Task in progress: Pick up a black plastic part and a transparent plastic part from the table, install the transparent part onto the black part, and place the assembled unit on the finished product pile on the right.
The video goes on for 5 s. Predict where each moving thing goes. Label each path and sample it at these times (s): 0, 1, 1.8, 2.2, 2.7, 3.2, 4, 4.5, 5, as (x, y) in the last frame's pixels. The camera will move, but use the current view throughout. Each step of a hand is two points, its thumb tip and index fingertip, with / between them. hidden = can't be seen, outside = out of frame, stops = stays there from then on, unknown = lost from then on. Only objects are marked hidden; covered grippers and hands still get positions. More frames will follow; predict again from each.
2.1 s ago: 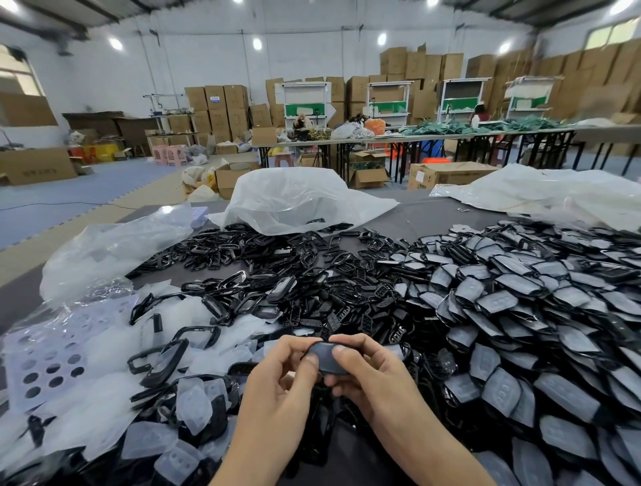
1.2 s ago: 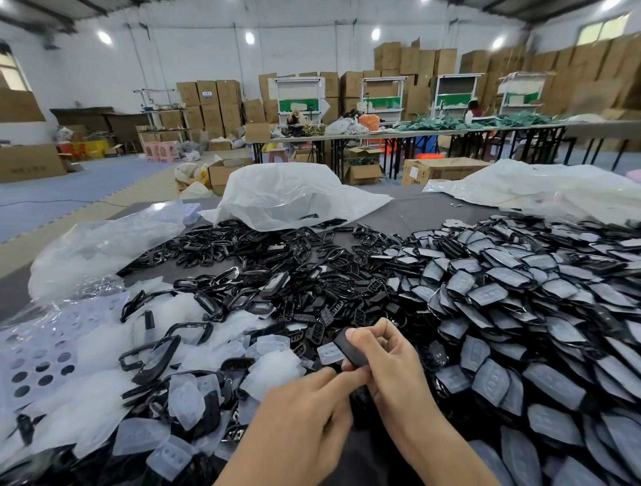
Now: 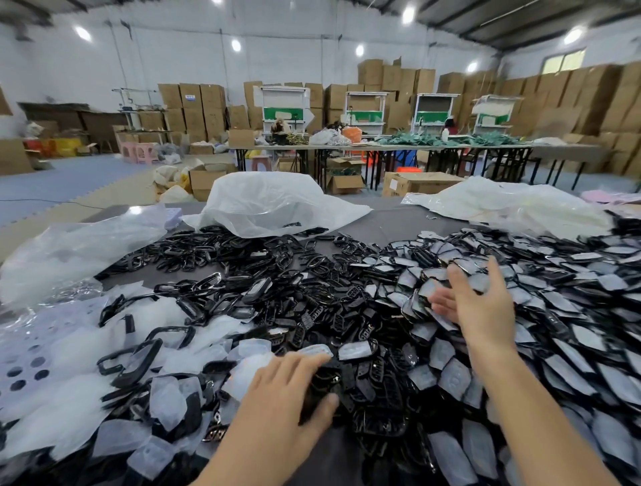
black plastic key frame: hidden (246, 397) (313, 346) (308, 341) (302, 334) (287, 345) (319, 337) (338, 334) (311, 332)
small black button insert: hidden (202, 313) (274, 332) (272, 341) (262, 343) (281, 343) hidden hidden hidden
left hand: (337, 404)/(337, 370) (189, 317)/(199, 316) (265, 335)/(274, 329) (274, 342)/(279, 342) (255, 341)/(271, 334) (262, 339)/(266, 331) (293, 378)/(293, 363) (284, 375)/(288, 375) (280, 352)/(292, 349)
right hand: (453, 264)/(491, 251) (234, 408)/(241, 362) (300, 340)/(301, 332) (309, 341)/(302, 323) (314, 337)/(309, 322) (295, 349)/(297, 341) (318, 337)/(321, 328) (325, 330)/(329, 320) (312, 336)/(311, 324)

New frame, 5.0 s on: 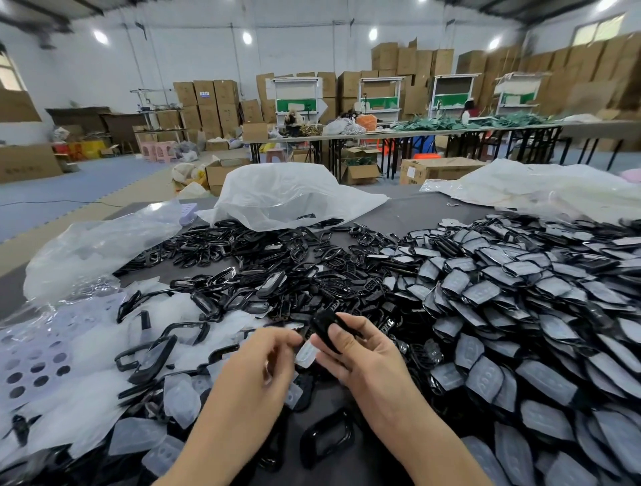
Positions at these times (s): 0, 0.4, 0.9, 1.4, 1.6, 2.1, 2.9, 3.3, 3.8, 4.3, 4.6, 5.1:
black plastic key frame: (327, 329) (337, 327) (329, 328) (321, 333) (319, 334) (325, 331) (330, 330) (313, 337) (292, 334) (305, 336) (305, 337) (300, 342)
translucent plastic pad: hidden hidden (306, 346) (313, 352) (314, 360) (318, 367) (315, 357) (304, 350) (289, 344) (299, 346) stops
left hand: (295, 350)/(307, 347) (316, 409)/(314, 384) (287, 341)/(309, 335) (309, 350)/(313, 345) (313, 359)/(325, 358) (312, 360)/(334, 352) (308, 347)/(311, 342) (292, 340)/(292, 340) (287, 334)/(279, 320) (291, 344)/(289, 321) (285, 336)/(288, 333) (295, 342)/(289, 326)
right hand: (328, 333)/(327, 321) (337, 331)/(336, 319) (328, 332)/(325, 320) (323, 336)/(323, 323) (322, 337)/(321, 326) (325, 336)/(323, 323) (328, 335)/(332, 325) (307, 347)/(311, 334) (303, 345)/(299, 334) (309, 345)/(308, 339) (308, 342)/(304, 334) (306, 343)/(303, 331)

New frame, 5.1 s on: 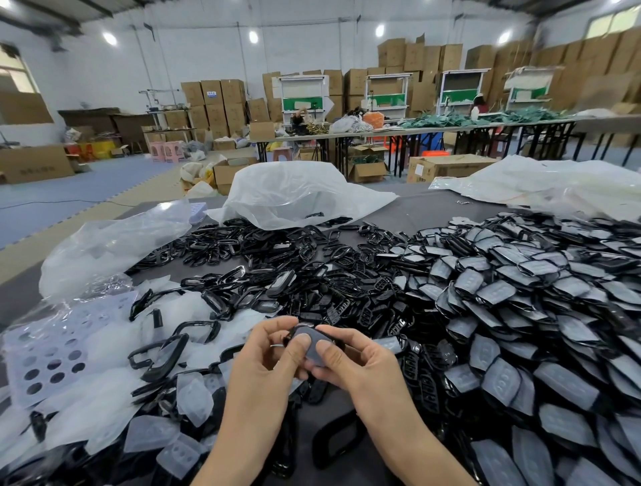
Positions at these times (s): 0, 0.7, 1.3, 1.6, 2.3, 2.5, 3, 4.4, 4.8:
black plastic key frame: (312, 342) (320, 347) (339, 353) (337, 351) (340, 351) (341, 352) (324, 343) (343, 347) (473, 285)
translucent plastic pad: (311, 346) (319, 348) (339, 353) (337, 351) (340, 353) (341, 354) (323, 343) (341, 346) (473, 283)
black plastic key frame: (339, 438) (339, 438) (339, 438) (339, 438) (339, 438) (339, 438) (339, 438) (339, 438) (328, 400)
left hand: (307, 342)/(301, 326) (315, 351)/(312, 335) (306, 351)/(328, 338) (316, 352)/(326, 343) (323, 356)/(335, 350) (320, 358)/(335, 351) (301, 344)/(311, 342) (309, 342)/(315, 329) (373, 437)/(355, 387)
right hand: (318, 343)/(314, 331) (319, 347)/(315, 339) (318, 350)/(321, 341) (325, 351)/(317, 342) (322, 347)/(324, 344) (321, 350)/(326, 343) (323, 345)/(321, 329) (350, 341)/(350, 337) (460, 291)/(478, 269)

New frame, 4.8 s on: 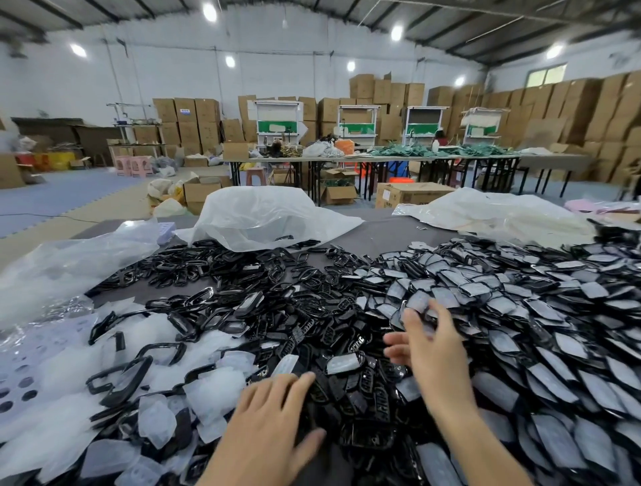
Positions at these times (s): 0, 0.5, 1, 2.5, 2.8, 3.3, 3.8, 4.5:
black plastic key frame: (287, 415) (276, 371) (312, 358) (296, 357) (298, 354) (279, 376) (314, 348) (289, 353)
translucent plastic pad: hidden hidden hidden (285, 418) (285, 418) (285, 418) (289, 414) (272, 367)
left hand: (328, 447)/(315, 402) (268, 364)/(279, 353) (268, 403)/(262, 394) (276, 371)/(278, 370) (280, 367)/(282, 364) (273, 368)/(272, 350) (306, 420)/(302, 395) (261, 362)/(261, 359)
right hand: (406, 310)/(423, 291) (272, 371)/(267, 361) (313, 358)/(306, 342) (305, 354)/(295, 346) (314, 350)/(303, 341) (291, 361)/(273, 358) (318, 346)/(313, 339) (296, 353)/(287, 341)

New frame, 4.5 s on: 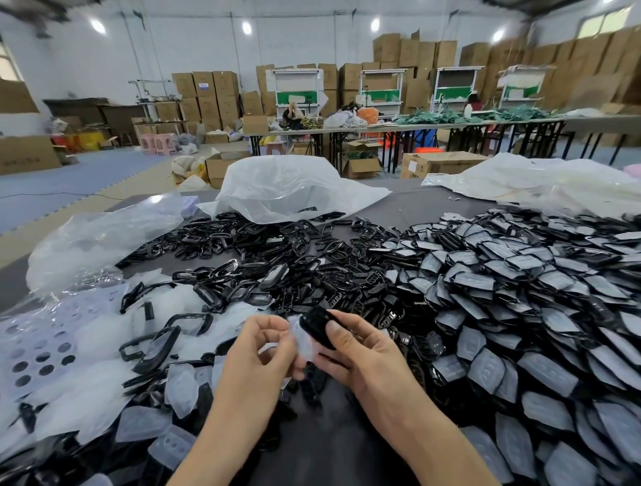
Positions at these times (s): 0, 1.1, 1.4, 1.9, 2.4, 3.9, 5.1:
black plastic key frame: (320, 327) (316, 330) (313, 333) (309, 342) (321, 338) (324, 337) (354, 335)
translucent plastic pad: (301, 341) (318, 344) (309, 336) (309, 343) (318, 338) (320, 338) (354, 335)
left hand: (289, 335)/(289, 331) (307, 339)/(307, 339) (295, 335)/(292, 334) (305, 344)/(307, 333) (292, 337)/(310, 326) (303, 340)/(312, 331) (351, 395)/(381, 364)
right hand: (327, 327)/(317, 314) (322, 331)/(315, 319) (320, 328)/(306, 319) (318, 332)/(309, 328) (323, 329)/(319, 325) (330, 329)/(319, 326) (348, 321)/(367, 332)

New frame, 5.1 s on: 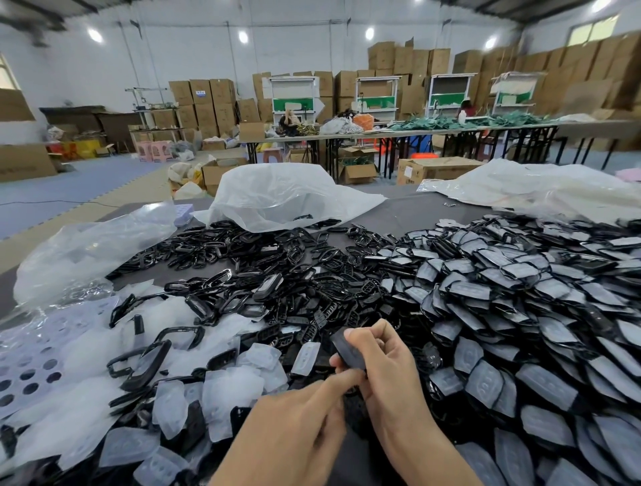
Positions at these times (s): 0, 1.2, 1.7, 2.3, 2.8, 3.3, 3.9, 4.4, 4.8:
black plastic key frame: (348, 350) (311, 363) (477, 295) hidden hidden hidden hidden hidden hidden
translucent plastic pad: (348, 350) (311, 362) (475, 292) hidden hidden hidden hidden hidden hidden
black plastic key frame: hidden hidden hidden hidden hidden (342, 348) (322, 345) (320, 342) (323, 336)
small black button insert: hidden hidden hidden hidden (258, 320) (282, 292) (287, 346) (302, 354) (300, 354)
left hand: (344, 414)/(376, 380) (288, 351)/(302, 352) (273, 347)/(294, 341) (276, 343)/(271, 321) (263, 315)/(266, 318) (284, 292)/(292, 299) (274, 337)/(297, 337) (297, 355)/(299, 338) (302, 361)/(307, 350)
right hand: (342, 334)/(362, 347) (309, 358)/(309, 350) (436, 292)/(492, 275) (313, 366)/(303, 338) (318, 361)/(303, 336) (334, 337)/(326, 319) (344, 337)/(335, 319) (332, 341)/(322, 328) (341, 336)/(332, 324)

